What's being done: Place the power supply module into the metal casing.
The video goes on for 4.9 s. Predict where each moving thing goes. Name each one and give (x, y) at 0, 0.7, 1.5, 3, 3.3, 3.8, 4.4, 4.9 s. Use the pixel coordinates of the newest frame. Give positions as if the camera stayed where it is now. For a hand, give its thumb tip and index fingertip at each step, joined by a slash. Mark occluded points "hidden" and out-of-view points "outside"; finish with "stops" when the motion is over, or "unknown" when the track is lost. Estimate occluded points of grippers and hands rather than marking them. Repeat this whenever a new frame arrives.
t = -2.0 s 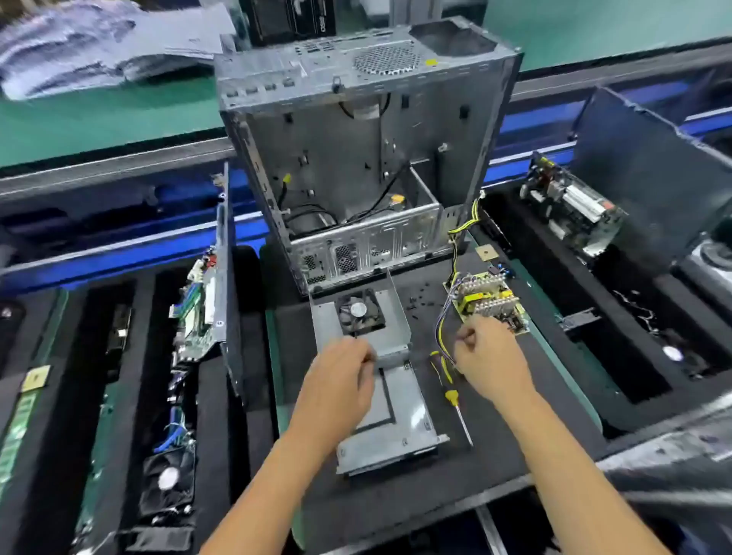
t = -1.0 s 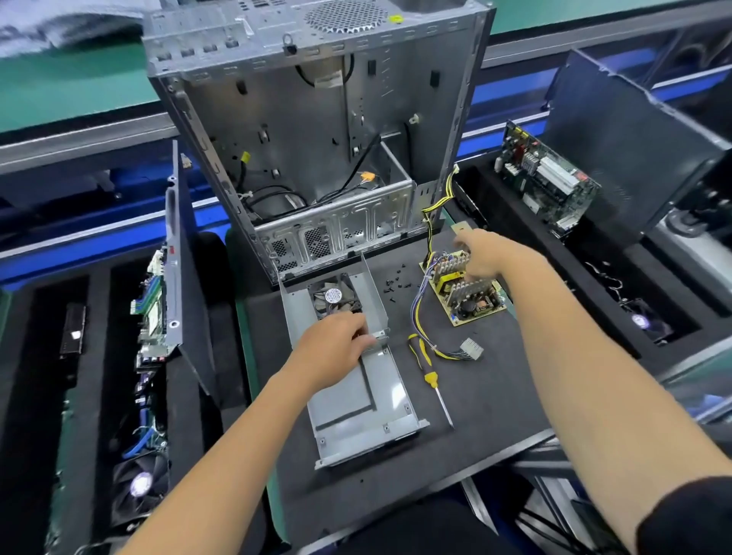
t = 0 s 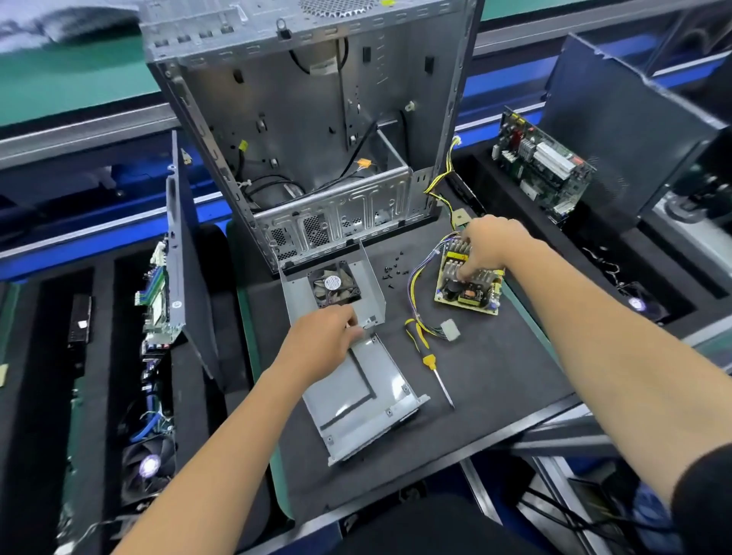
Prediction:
power supply circuit board with wires: (470, 281) (459, 257) (344, 329) (372, 404) (378, 411) (369, 412) (375, 417) (376, 415)
gray metal casing tray: (359, 399) (382, 403) stops
left hand: (360, 322)/(351, 325) (333, 336)/(342, 313) (291, 322)/(301, 325) (273, 342)/(292, 328) (330, 362)/(319, 328) (306, 338)/(312, 334) (306, 341)/(308, 345) (308, 362)/(302, 372)
right hand: (453, 277)/(467, 242) (429, 229)/(488, 199) (321, 289)/(373, 282) (366, 390)/(363, 339) (365, 403)/(362, 352) (366, 409)/(360, 365) (366, 418)/(361, 371) (357, 424)/(357, 370)

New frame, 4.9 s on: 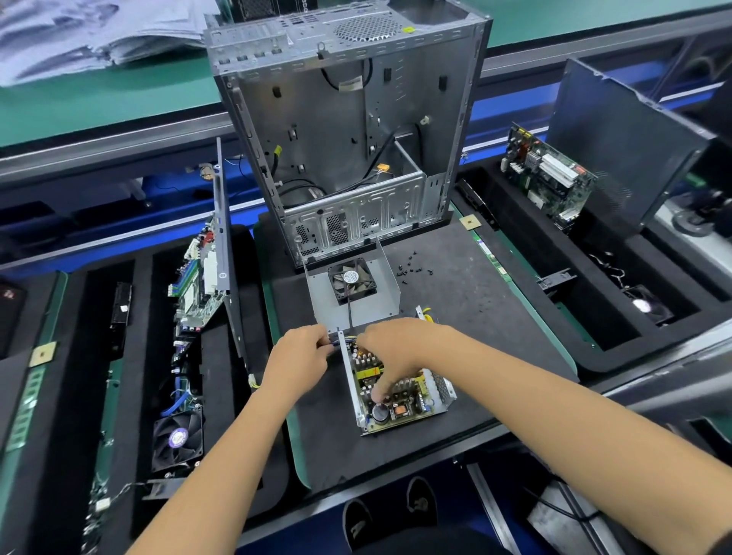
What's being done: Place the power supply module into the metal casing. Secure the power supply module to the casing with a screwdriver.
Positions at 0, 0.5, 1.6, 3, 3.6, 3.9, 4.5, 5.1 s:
power supply circuit board with wires: (390, 388) (388, 380) (390, 382) (377, 366) stops
yellow and black screwdriver: (428, 316) (428, 316) (447, 343) (437, 256) (432, 258) (426, 250) (427, 270) (377, 230)
left hand: (328, 342)/(322, 350) (333, 319)/(341, 317) (395, 322)/(393, 312) (377, 311)/(376, 301) (384, 310)/(380, 287) (373, 297)/(378, 290) (373, 267)/(375, 265) (358, 287)/(365, 288)
right hand: (372, 395)/(372, 350) (416, 300)/(429, 302) (434, 330)/(449, 322) (430, 270)/(446, 265) (434, 269)/(444, 266) (427, 269)/(432, 266) (370, 264)/(379, 268) (373, 174)/(391, 214)

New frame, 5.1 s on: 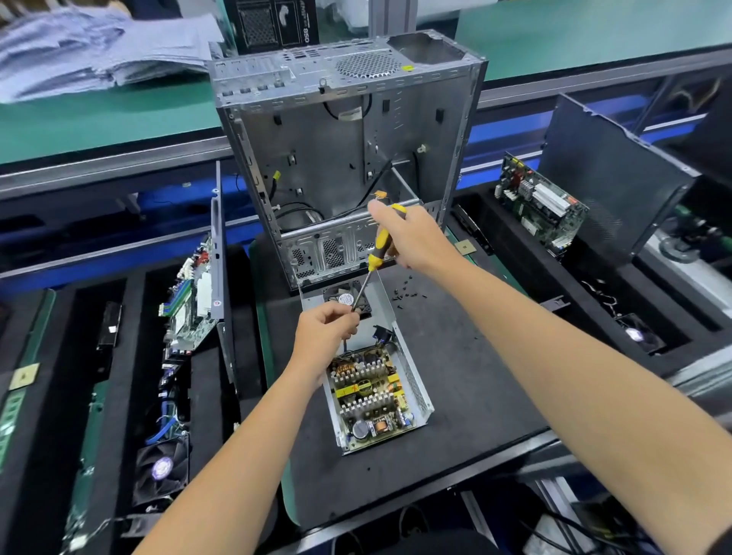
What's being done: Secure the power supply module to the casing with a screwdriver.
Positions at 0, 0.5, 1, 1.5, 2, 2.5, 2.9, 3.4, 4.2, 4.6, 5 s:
yellow and black screwdriver: (375, 260) (371, 259) (371, 263) (380, 267) (405, 270) (408, 274) (399, 283) (413, 282) (383, 308) (388, 293) (407, 274)
small black screw: (351, 311) (349, 307) (349, 310) (362, 312) (389, 314) (396, 316) (392, 327) (437, 321) hidden hidden (411, 310)
left hand: (355, 314)/(361, 315) (350, 308)/(361, 311) (347, 310)/(356, 310) (360, 319)/(368, 312) (396, 347)/(385, 321) (384, 351)/(375, 336) (387, 362)/(369, 345) (385, 410)/(368, 361) (359, 403)/(354, 369) (378, 356)/(360, 342) (393, 355)/(380, 330)
right hand: (371, 205)/(389, 244) (368, 215)/(373, 242) (368, 219)/(374, 246) (376, 237)/(389, 246) (398, 237)/(413, 248) (396, 243)/(414, 252) (387, 252)/(402, 259) (384, 248)/(394, 254) (398, 318)/(389, 311) (394, 304)/(392, 297) (388, 249)/(400, 254)

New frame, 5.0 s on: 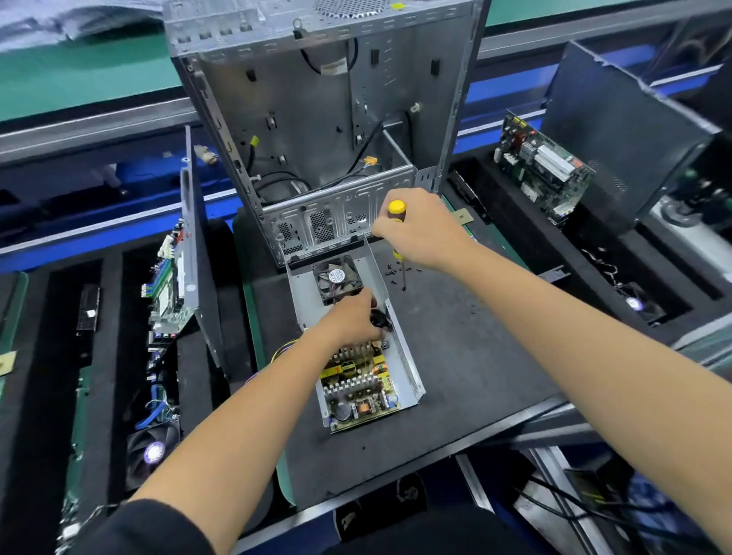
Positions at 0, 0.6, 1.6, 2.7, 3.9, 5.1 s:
yellow and black screwdriver: (399, 249) (383, 299) (383, 309) (381, 322) (381, 329) (384, 322)
left hand: (386, 333)/(373, 307) (378, 331)/(376, 321) (374, 330)/(376, 321) (376, 333)/(375, 324) (370, 323)/(373, 314) (370, 320)/(376, 317)
right hand: (378, 222)/(391, 228) (364, 276)/(391, 278) (372, 302)/(387, 299) (364, 311)/(376, 300) (388, 315)/(376, 310) (389, 310)/(387, 308)

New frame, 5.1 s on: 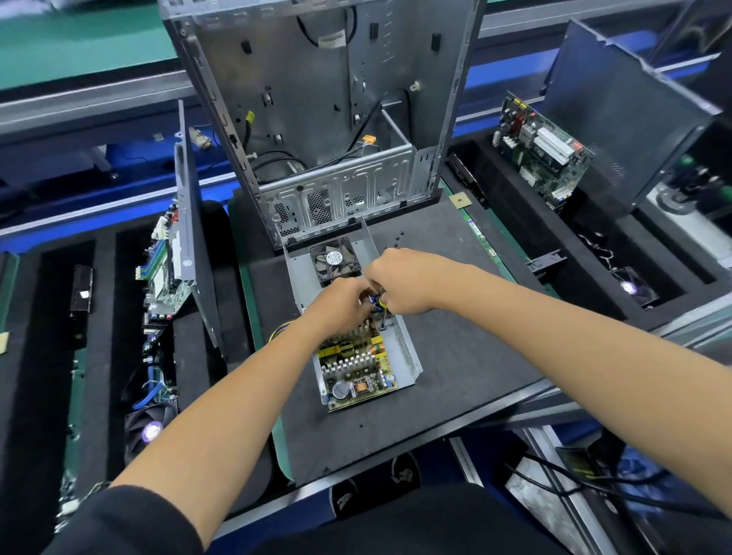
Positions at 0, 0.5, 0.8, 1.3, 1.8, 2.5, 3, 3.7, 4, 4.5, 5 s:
yellow and black screwdriver: (382, 302) (382, 302) (381, 293) (390, 277) (390, 269) (384, 283) (382, 284) (380, 289) (380, 288) (381, 290) (381, 303)
left hand: (368, 301)/(374, 299) (367, 303)/(374, 298) (366, 308)/(375, 304) (384, 316)/(378, 312) (373, 302)/(368, 306) (372, 300)/(372, 294) (374, 308)/(376, 305) stops
right hand: (387, 290)/(385, 288) (392, 288)/(390, 290) (384, 284)/(386, 279) (390, 265)/(391, 260) (393, 254)/(399, 255) (380, 287)/(389, 279) (384, 286)/(388, 277) (384, 291)/(388, 285) (384, 291)/(389, 285) (375, 293)/(394, 285) (381, 282)/(380, 287)

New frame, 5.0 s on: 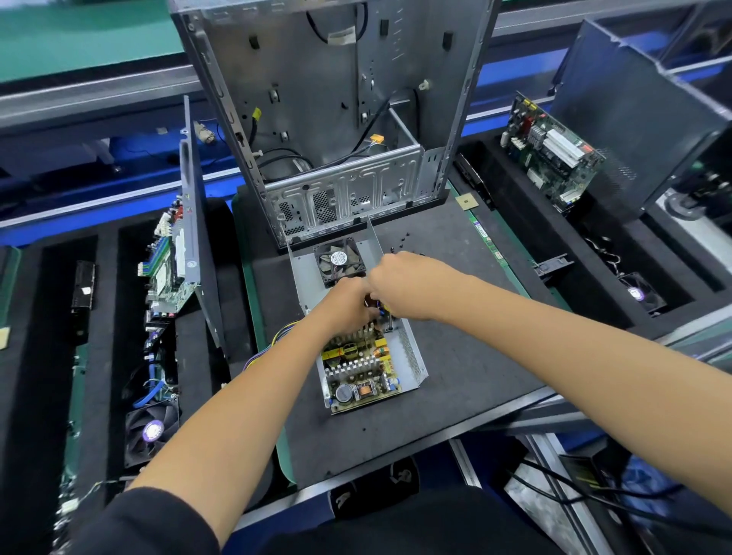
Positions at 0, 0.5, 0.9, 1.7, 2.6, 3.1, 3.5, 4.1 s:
yellow and black screwdriver: (387, 307) (386, 304) (388, 296) (384, 300) (399, 279) (383, 293) (399, 278) (389, 294)
left hand: (380, 309)/(383, 299) (378, 311)/(385, 307) (378, 311)/(384, 307) (375, 309)/(381, 304) (378, 306)/(378, 297) (372, 307)/(372, 299) (364, 306)/(377, 304) (360, 293)/(370, 292)
right hand: (387, 285)/(385, 291) (386, 289)/(393, 287) (391, 288)/(393, 286) (385, 290)/(389, 288) (400, 267)/(406, 266) (385, 288)/(392, 291) (393, 278)/(405, 275) (387, 291)/(391, 292)

